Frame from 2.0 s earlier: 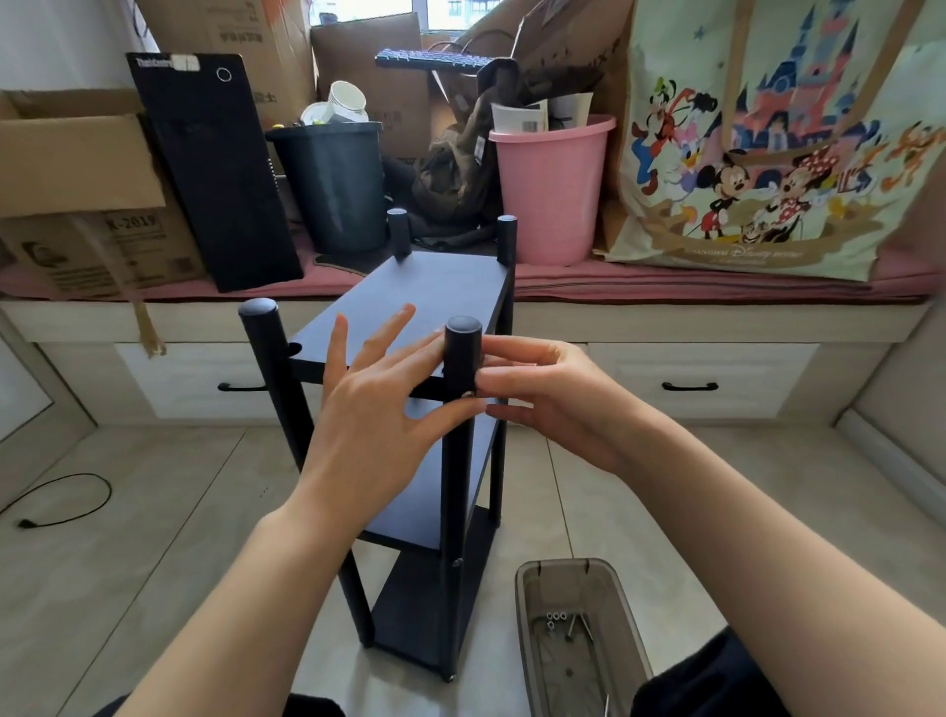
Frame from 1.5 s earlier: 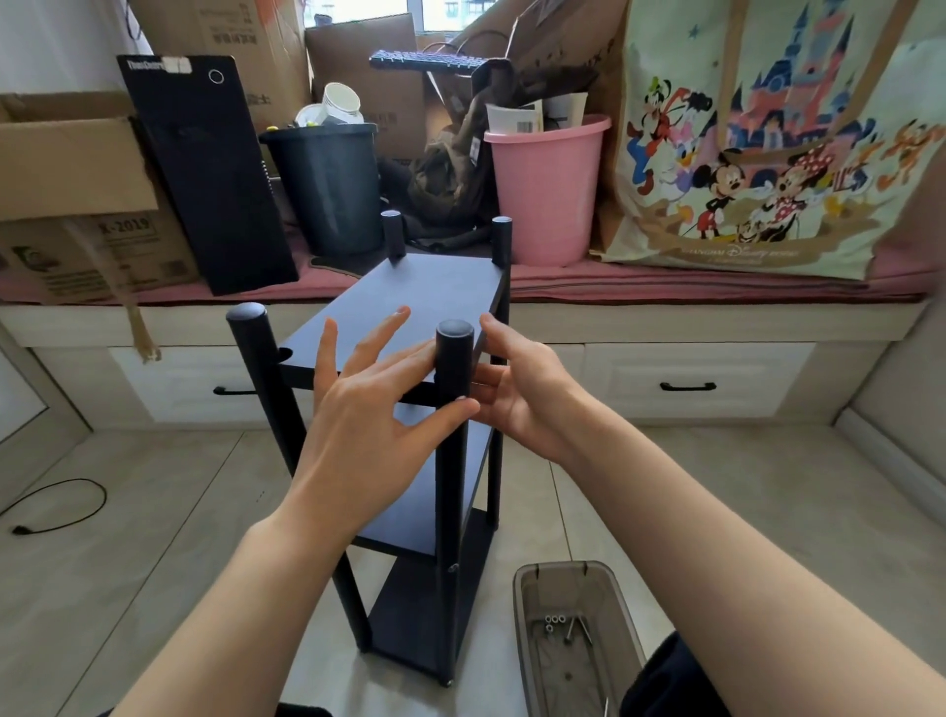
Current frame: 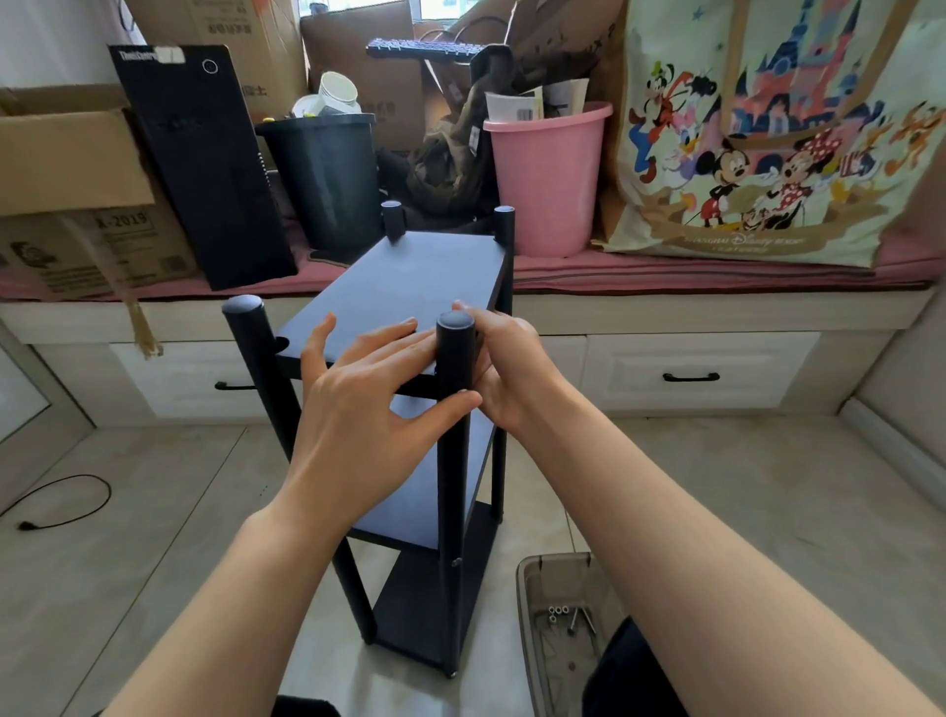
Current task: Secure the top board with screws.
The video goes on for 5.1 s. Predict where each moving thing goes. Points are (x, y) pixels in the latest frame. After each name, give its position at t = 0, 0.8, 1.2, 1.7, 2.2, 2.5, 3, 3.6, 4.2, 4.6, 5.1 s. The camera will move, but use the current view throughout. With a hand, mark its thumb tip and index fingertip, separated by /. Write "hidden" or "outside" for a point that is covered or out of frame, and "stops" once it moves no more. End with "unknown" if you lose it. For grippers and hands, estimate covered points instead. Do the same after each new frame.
black three-tier shelf rack: (414, 436) (435, 428) (455, 439) (493, 422) (486, 412) (501, 407) (507, 405) (475, 403) (342, 445) (310, 478) (362, 490)
small metal nut: hidden hidden hidden hidden hidden hidden hidden (522, 469) (429, 476) (396, 480) (429, 494)
left hand: (479, 388)/(461, 335) (494, 374)/(475, 331) (492, 376)/(478, 344) (507, 370)/(497, 343) (498, 372)/(451, 325) (509, 371)/(497, 329) (519, 371)/(510, 335) (548, 363)/(526, 319) (262, 323)/(243, 301) (139, 435)/(125, 418) (195, 539)/(193, 521)
right hand: (448, 306)/(437, 315) (518, 358)/(501, 367) (586, 520)/(580, 526) (557, 618)/(560, 626) (564, 615)/(562, 622) (570, 621)/(568, 624) (594, 582)/(595, 586) (523, 461)/(523, 467) (429, 469)/(431, 481) (391, 470)/(395, 479) (426, 488)/(429, 496)

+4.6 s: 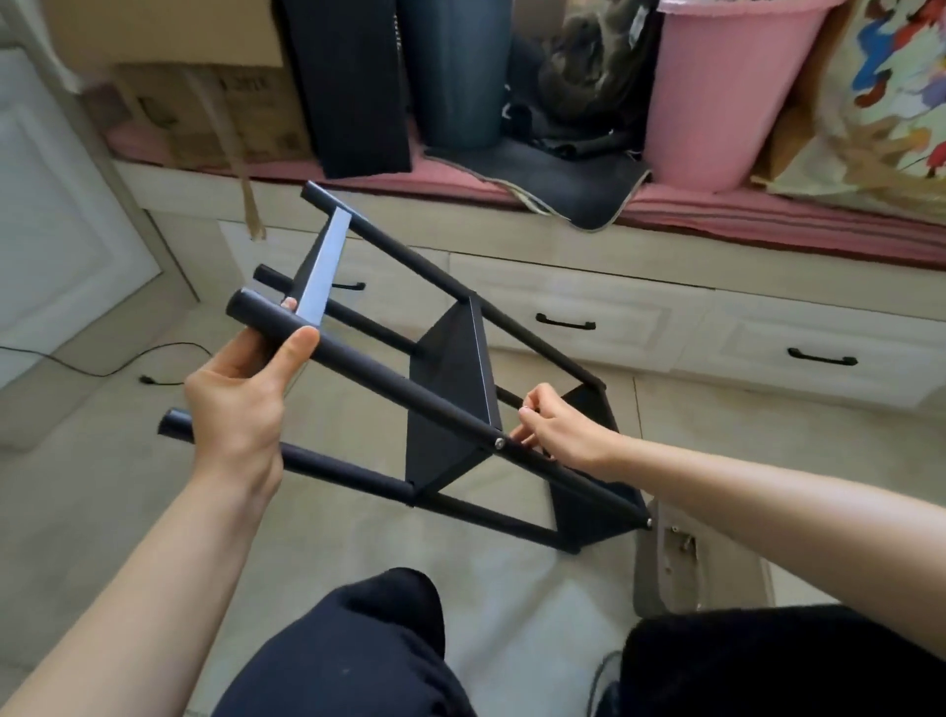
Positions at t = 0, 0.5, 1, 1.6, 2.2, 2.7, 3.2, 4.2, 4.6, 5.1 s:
black three-tier shelf rack: (451, 399) (479, 416) (467, 422) (437, 441) (425, 445) (414, 442) (431, 444) (418, 441) stops
small metal nut: (522, 414) (540, 432) (521, 439) (495, 449) (379, 470) (351, 475) (348, 487) (341, 512) (333, 514) (333, 529)
left hand: (306, 327)/(291, 305) (323, 432)/(321, 415) (302, 444)/(292, 425) (301, 522)/(298, 506) (305, 549)/(290, 535) (314, 550)/(304, 475) (314, 546)/(323, 480) (316, 557)/(324, 494) stops
right hand: (519, 404)/(520, 413) (539, 426)/(539, 433) (519, 436)/(520, 441) (493, 448)/(494, 453) (376, 467)/(378, 468) (351, 471)/(354, 479) (348, 404)/(352, 395) (346, 513)/(346, 511) (335, 517)/(332, 514) (336, 527)/(328, 530)

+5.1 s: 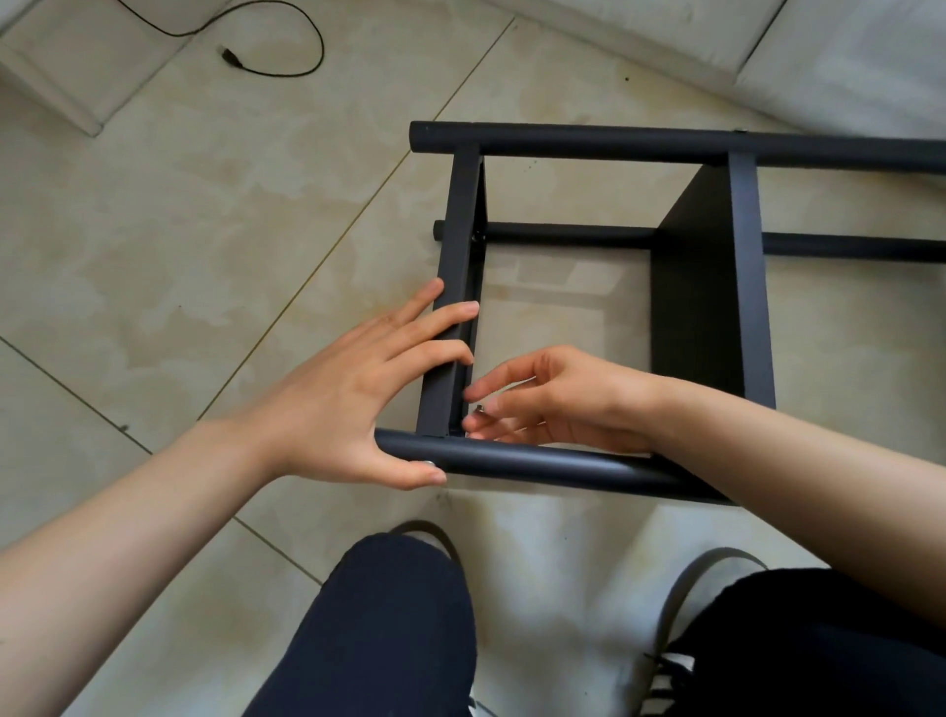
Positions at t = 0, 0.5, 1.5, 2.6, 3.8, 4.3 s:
right hand: (485, 410)/(470, 407) (443, 422)/(445, 428) (439, 421)/(445, 442) (439, 431)/(450, 445) stops

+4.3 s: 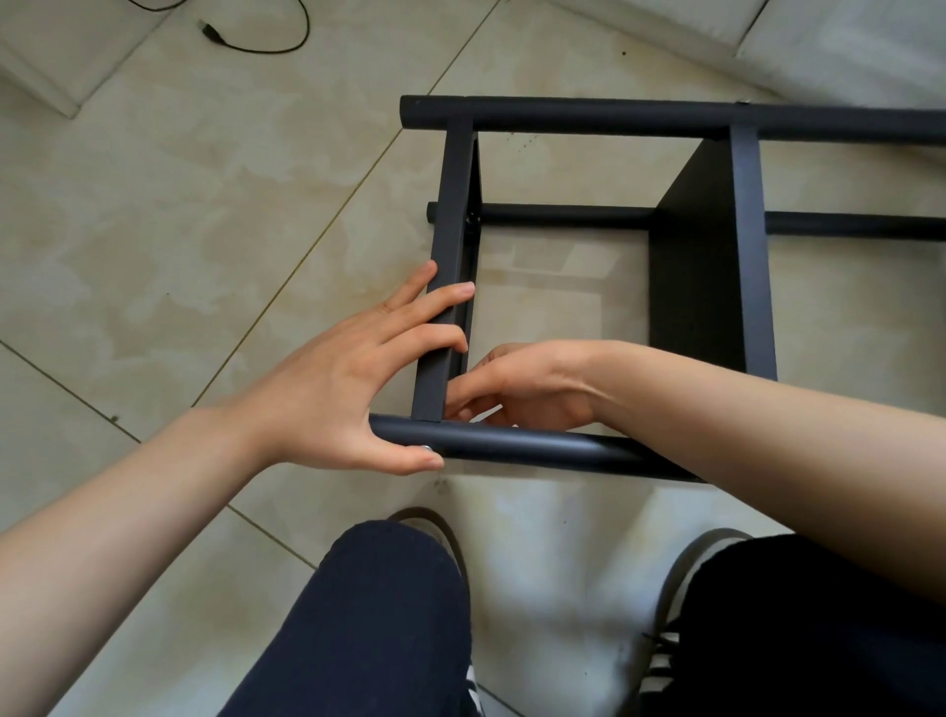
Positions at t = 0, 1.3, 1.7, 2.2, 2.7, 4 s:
black three-tier shelf rack: (712, 281) (711, 281) (711, 281) (715, 289) (729, 306) hidden
left hand: (448, 455)/(465, 349) (448, 457)/(468, 349) (448, 455)/(468, 348) (445, 459)/(393, 302) (434, 431)/(441, 388) unknown
right hand: (433, 415)/(442, 427) (439, 413)/(439, 422) (439, 415)/(439, 424) (461, 425)/(439, 421) (527, 442)/(503, 429) unknown

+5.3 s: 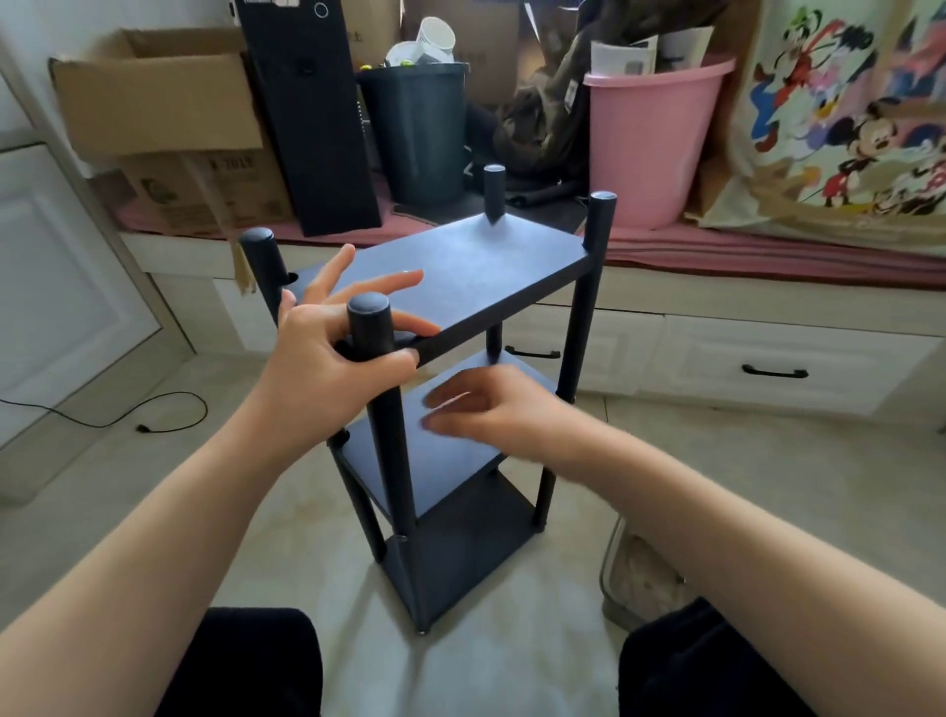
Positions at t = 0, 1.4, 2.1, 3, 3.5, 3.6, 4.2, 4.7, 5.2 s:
black three-tier shelf rack: (436, 429) (505, 397) (509, 394) (515, 390) (514, 391) (513, 391) (515, 393) (527, 395) (542, 397)
left hand: (419, 351)/(432, 334) (530, 336)/(556, 243) (565, 307)/(577, 279) (633, 338)/(616, 288) (617, 314)/(617, 278) (614, 318)/(615, 282) (647, 336)/(619, 292) (655, 326)/(625, 304) (659, 324)/(629, 306)
right hand: (427, 421)/(425, 415) (627, 351)/(634, 343) (638, 351)/(633, 323) (616, 378)/(614, 360) (619, 378)/(613, 351) (619, 377)/(613, 351) (615, 377)/(616, 354) (640, 520)/(645, 522) (626, 620)/(631, 624)

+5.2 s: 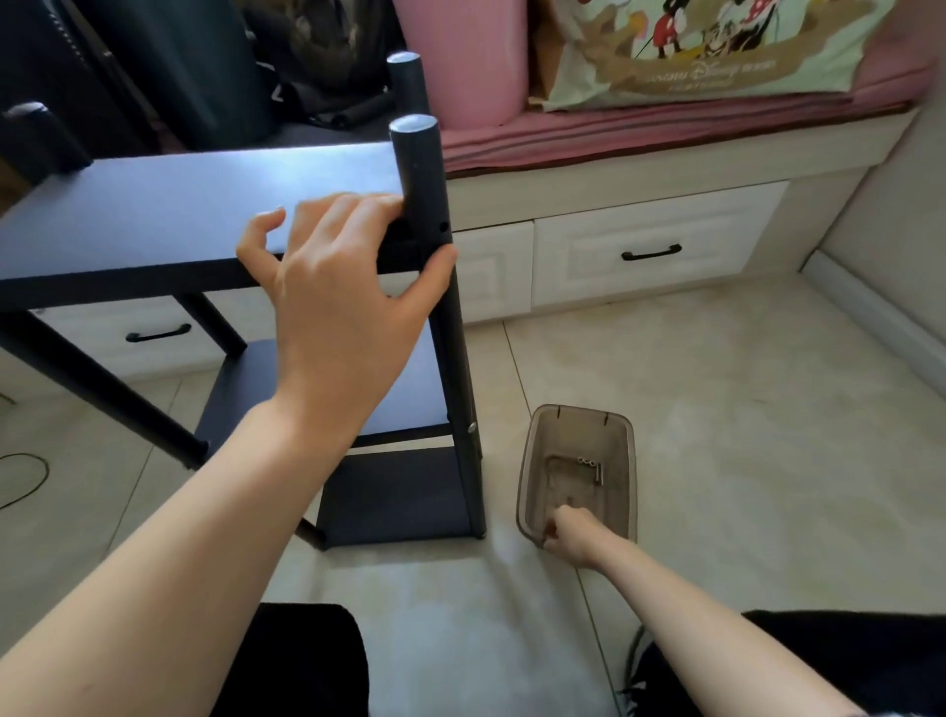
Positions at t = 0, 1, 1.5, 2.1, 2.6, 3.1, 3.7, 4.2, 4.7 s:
black three-tier shelf rack: (325, 370) (337, 362) (355, 353) (357, 339) (305, 363) (269, 392) stops
translucent gray plastic bin: (578, 480) (565, 537) stops
left hand: (444, 235)/(411, 220) (407, 292)/(413, 331) (418, 268)/(427, 257) (413, 254)/(434, 247) (420, 244)/(432, 239) (402, 230)/(410, 234) (415, 245)/(420, 231) (412, 243)/(415, 235) (412, 239)/(410, 229)
right hand: (546, 544)/(554, 544) (574, 530)/(569, 514) (586, 532)/(577, 517) (568, 519)/(565, 517) (556, 493)/(548, 487) (519, 360)/(522, 354) (485, 243)/(491, 235) (482, 255)/(484, 247) (475, 250)/(479, 240)

